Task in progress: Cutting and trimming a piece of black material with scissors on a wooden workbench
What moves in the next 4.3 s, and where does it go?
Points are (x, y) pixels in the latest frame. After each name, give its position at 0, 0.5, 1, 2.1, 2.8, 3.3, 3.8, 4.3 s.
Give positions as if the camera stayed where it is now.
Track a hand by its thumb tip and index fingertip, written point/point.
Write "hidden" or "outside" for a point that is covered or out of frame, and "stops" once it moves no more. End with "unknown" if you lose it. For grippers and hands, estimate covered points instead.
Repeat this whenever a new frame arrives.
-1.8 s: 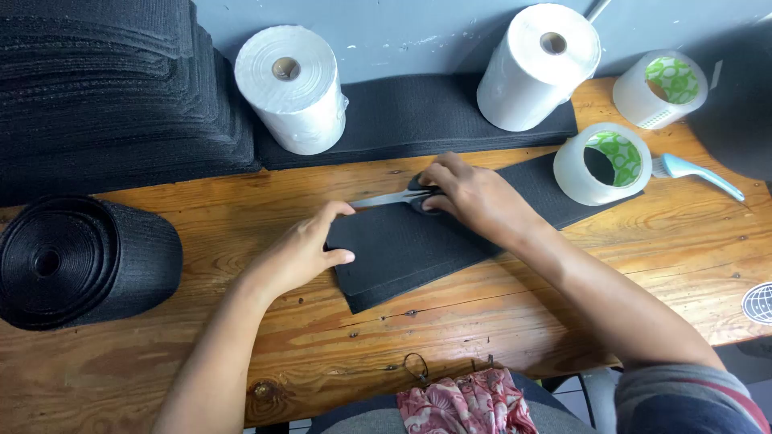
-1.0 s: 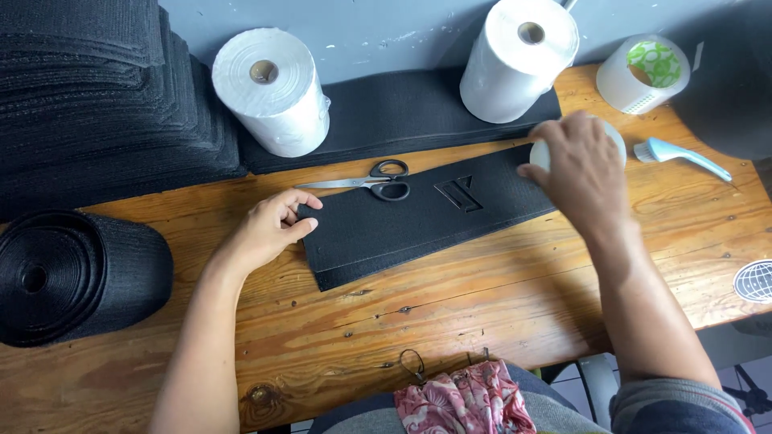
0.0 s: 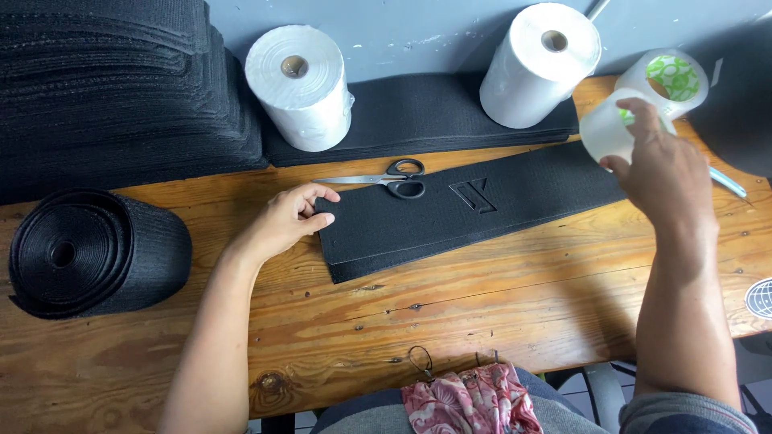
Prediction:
clear tape roll with green core: (622, 128) (696, 65) (701, 59) (686, 72) stops
layered black fabric strip with logo: (474, 203) (474, 201) (473, 202) (474, 203) (464, 207) (453, 235) (457, 208) (454, 213)
left hand: (330, 221)/(338, 203) (328, 222)/(338, 194) (328, 222)/(339, 194) (331, 228)/(339, 197) (321, 215)/(325, 179) (304, 209)/(308, 185) (309, 217)/(309, 207) (298, 220)/(297, 211)
right hand: (607, 165)/(625, 107) (668, 102)/(694, 46) (673, 89)/(698, 38) (625, 112)/(626, 103) (476, 209)/(477, 168) (472, 230)/(475, 202) (495, 200)/(511, 196) (505, 216)/(518, 205)

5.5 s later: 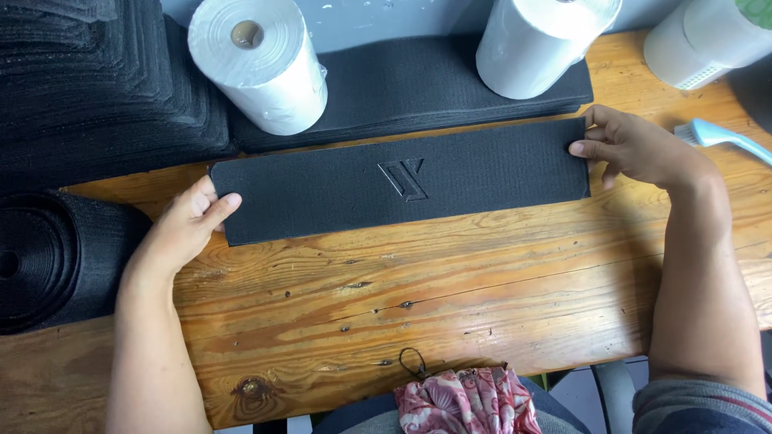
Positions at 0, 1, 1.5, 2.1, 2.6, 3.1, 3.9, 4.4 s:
layered black fabric strip with logo: (404, 181) (415, 179) (417, 182) (404, 195) (405, 202) (403, 202) (390, 226) (349, 255)
left hand: (236, 197)/(243, 190) (247, 218)/(218, 225) (251, 221)/(229, 231) (240, 219)/(214, 238) (237, 222)/(218, 234) (237, 223)/(215, 235) (331, 217)/(326, 194) (362, 216)/(345, 209)
right hand: (574, 147)/(581, 147) (579, 131)/(585, 132) (579, 130)/(590, 131) (571, 156)/(588, 153) (572, 157)/(592, 155) (574, 151)/(587, 156) (555, 170)/(573, 165) (504, 190)/(509, 185)

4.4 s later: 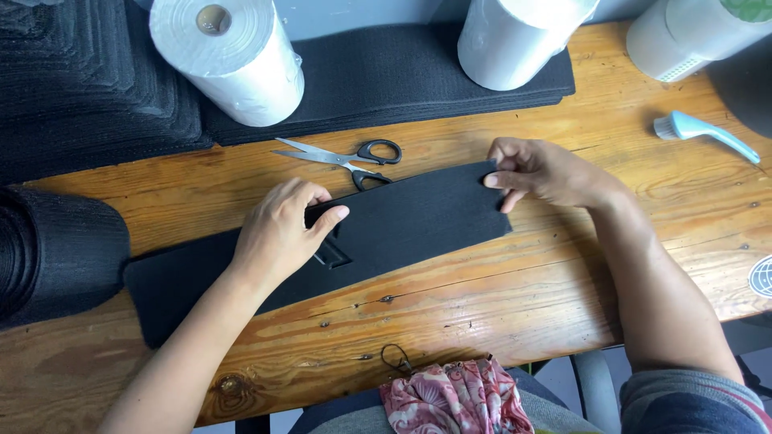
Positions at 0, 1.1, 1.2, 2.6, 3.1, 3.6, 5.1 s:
black-handled scissors: (345, 160) (345, 160) (345, 160) (379, 156) (495, 153) stops
layered black fabric strip with logo: (329, 248) (308, 251) (309, 251) (307, 263) (288, 258) (288, 259) (296, 256)
left hand: (341, 209)/(325, 201) (338, 209)/(325, 209) (337, 207)/(324, 210) (341, 214)/(339, 213) (328, 210)/(315, 206) (323, 204)/(321, 203) (324, 212)/(319, 202)
right hand: (487, 182)/(491, 177) (469, 186)/(470, 182) (470, 181)/(472, 179) (409, 169)/(405, 147) (526, 165)/(528, 149) (453, 178)/(451, 176) (453, 176)/(461, 172)

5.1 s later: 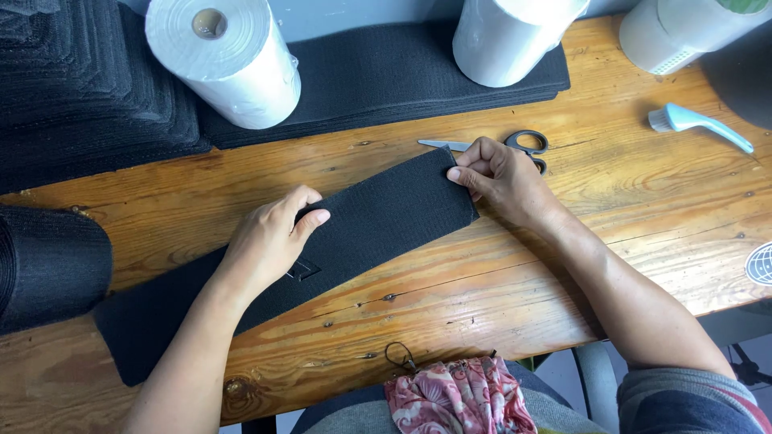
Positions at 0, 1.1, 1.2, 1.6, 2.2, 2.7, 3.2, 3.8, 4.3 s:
layered black fabric strip with logo: (297, 259) (297, 271) (291, 280) (280, 286) (268, 284) (271, 281) (273, 282) (288, 288) (287, 288)
left hand: (323, 214)/(318, 205) (348, 208)/(339, 201) (371, 199)/(361, 191) (396, 186)/(384, 186) (376, 175)/(365, 175) stops
right hand: (451, 175)/(458, 170) (452, 176)/(451, 167) (444, 184)/(440, 173) (430, 194)/(429, 180) (429, 205)/(426, 205) (430, 202)/(432, 210) (427, 213)/(434, 217) (428, 200)/(434, 211) (431, 210)/(441, 211)

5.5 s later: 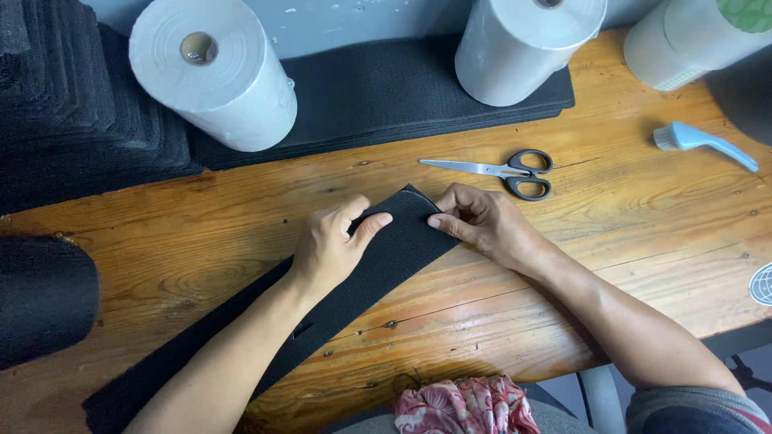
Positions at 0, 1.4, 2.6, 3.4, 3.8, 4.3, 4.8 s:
left hand: (386, 213)/(365, 227) (382, 209)/(374, 209) (384, 207)/(379, 208) (377, 210)/(366, 221) stops
right hand: (431, 222)/(436, 220) (434, 222)/(436, 222) (433, 235)/(437, 239) (444, 231)/(459, 248) (443, 230)/(462, 245) (453, 214)/(457, 239) (435, 205)/(431, 215)

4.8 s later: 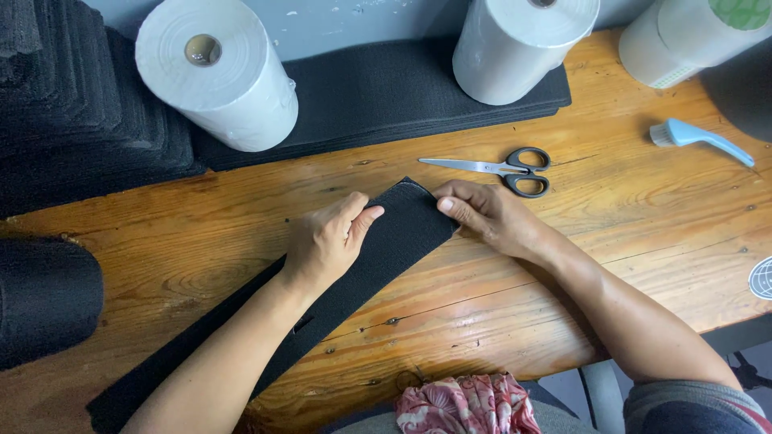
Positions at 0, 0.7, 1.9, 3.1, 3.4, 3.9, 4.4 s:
right hand: (435, 200)/(430, 211) (440, 230)/(452, 226) (435, 225)/(453, 234) (435, 226)/(444, 235) (435, 226)/(442, 235) (436, 227)/(441, 234) (447, 226)/(448, 228)

